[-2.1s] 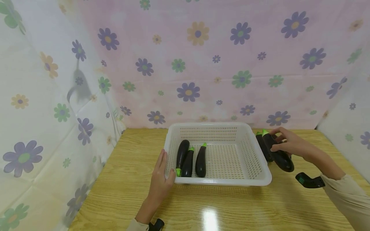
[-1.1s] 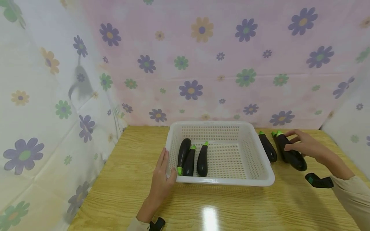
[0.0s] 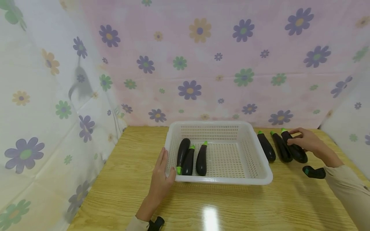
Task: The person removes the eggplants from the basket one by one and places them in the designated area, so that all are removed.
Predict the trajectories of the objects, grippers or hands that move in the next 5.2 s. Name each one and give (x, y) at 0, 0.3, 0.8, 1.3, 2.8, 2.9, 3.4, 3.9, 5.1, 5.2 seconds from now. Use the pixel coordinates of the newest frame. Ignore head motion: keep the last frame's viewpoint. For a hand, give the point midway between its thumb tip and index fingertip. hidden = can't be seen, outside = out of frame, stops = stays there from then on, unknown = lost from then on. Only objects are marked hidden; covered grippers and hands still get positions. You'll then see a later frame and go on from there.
right hand: (292, 137) (293, 136) (297, 137) (296, 139) (280, 129) (277, 128) (257, 131) (241, 135) (213, 144) (212, 144)

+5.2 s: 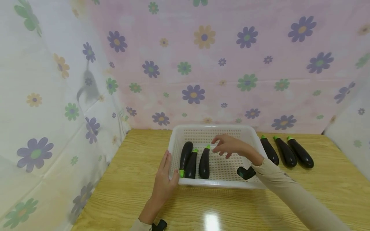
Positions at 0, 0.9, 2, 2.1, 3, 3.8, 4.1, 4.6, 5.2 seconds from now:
dark purple eggplant with green stem: (204, 163) (204, 163) (209, 162) (211, 160) (226, 150) (240, 150) (246, 151) (255, 152) (267, 152)
right hand: (215, 148) (208, 153) (208, 154) (209, 152) (222, 141) (237, 140) (242, 140) (252, 140) (264, 140)

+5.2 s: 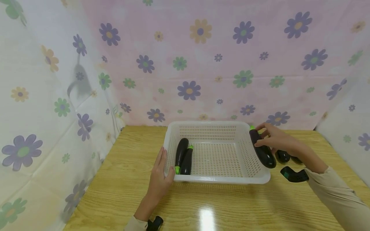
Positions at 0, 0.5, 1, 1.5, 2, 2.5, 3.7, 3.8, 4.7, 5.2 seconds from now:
dark purple eggplant with green stem: (262, 148) (272, 150) (282, 150) (291, 149) (297, 150) (299, 148) (313, 149) (314, 148) (307, 148) (307, 149)
right hand: (259, 137) (268, 137) (278, 137) (288, 138) (294, 138) (296, 137) (313, 139) (313, 139) (309, 142) (308, 142)

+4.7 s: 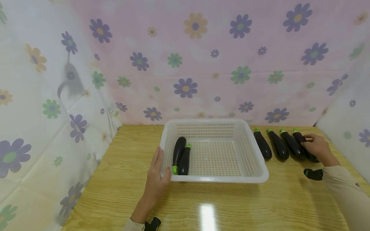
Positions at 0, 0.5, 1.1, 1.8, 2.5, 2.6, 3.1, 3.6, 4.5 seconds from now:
right hand: (309, 139) (307, 139) (304, 135) (281, 132) (268, 132) (265, 132) (253, 135) (238, 140) (219, 144)

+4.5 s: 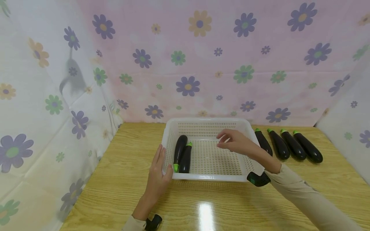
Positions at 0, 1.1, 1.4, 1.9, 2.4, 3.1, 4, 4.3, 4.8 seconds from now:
dark purple eggplant with green stem: (186, 159) (186, 159) (186, 159) (186, 159) (186, 159) (191, 161) (200, 152) (203, 151) (207, 151)
right hand: (221, 143) (201, 147) (197, 148) (191, 149) (190, 154) (191, 158) (198, 147) (200, 146) (204, 145)

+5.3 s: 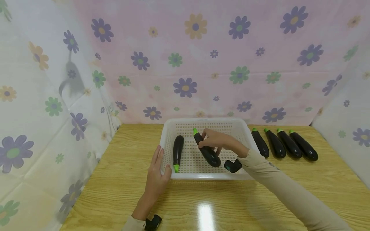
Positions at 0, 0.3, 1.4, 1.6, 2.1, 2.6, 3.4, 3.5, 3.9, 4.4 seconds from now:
dark purple eggplant with green stem: (207, 150) (210, 148) (229, 147) (232, 147) (238, 150) (243, 146) (257, 143) (259, 143) (266, 144) (275, 144)
right hand: (204, 143) (207, 141) (225, 139) (228, 139) (234, 141) (239, 137) (252, 134) (255, 133) (263, 134) (272, 133)

